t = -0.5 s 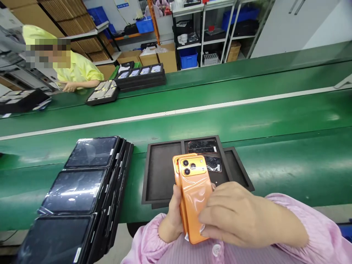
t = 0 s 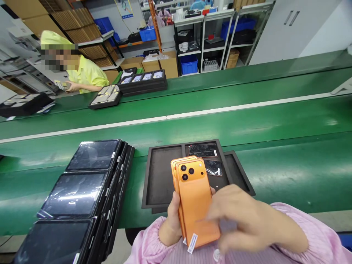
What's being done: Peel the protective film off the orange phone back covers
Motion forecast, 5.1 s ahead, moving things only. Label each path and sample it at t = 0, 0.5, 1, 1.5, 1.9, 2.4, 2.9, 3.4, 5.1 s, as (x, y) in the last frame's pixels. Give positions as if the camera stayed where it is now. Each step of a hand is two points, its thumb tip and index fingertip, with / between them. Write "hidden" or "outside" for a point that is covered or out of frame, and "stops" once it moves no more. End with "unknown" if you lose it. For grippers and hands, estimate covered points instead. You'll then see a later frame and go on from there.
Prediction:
orange phone: (198, 203) (199, 208) (198, 191) (210, 186) (216, 188) stops
orange phone: (181, 194) (187, 194) (181, 184) (165, 179) (174, 178) (185, 184) (195, 206) (194, 206) (203, 193)
clear protective film: (199, 210) (199, 213) (198, 198) hidden hidden hidden hidden hidden hidden
clear protective film: hidden hidden hidden (167, 185) (177, 183) (187, 190) (215, 163) (215, 164) hidden
left hand: (177, 191)/(207, 189) (186, 227)/(203, 196) (180, 195)/(193, 179) (150, 173)/(168, 166) (161, 171)/(181, 167) (174, 176)/(195, 176) (180, 182)/(215, 194) (177, 182)/(215, 200) (203, 222)/(209, 190)
right hand: (212, 236)/(205, 224) (207, 193)/(210, 192) (203, 180)/(203, 174) (204, 194)/(199, 190) (198, 200)/(198, 194) (200, 208)/(197, 213) (218, 139)/(219, 144) (223, 136)/(225, 141) (213, 183)/(209, 176)

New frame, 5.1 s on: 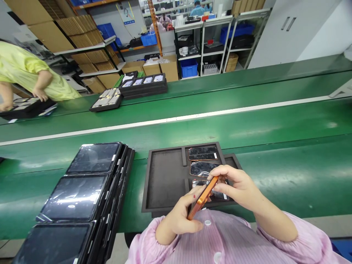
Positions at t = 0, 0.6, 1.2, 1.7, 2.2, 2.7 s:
orange phone: (203, 197) (192, 213) (194, 214) (199, 197) (164, 173) (166, 157)
clear protective film: hidden (191, 220) (191, 218) (201, 204) hidden hidden
left hand: (203, 226)/(209, 193) (183, 198)/(197, 193) (187, 194)/(203, 207) (185, 188)/(198, 191) (164, 204)/(162, 199) (154, 203)/(155, 199)
right hand: (213, 186)/(209, 179) (202, 194)/(195, 179) (198, 190)/(197, 175) (198, 179)/(198, 168) (174, 175)/(168, 172) (171, 176)/(168, 165)

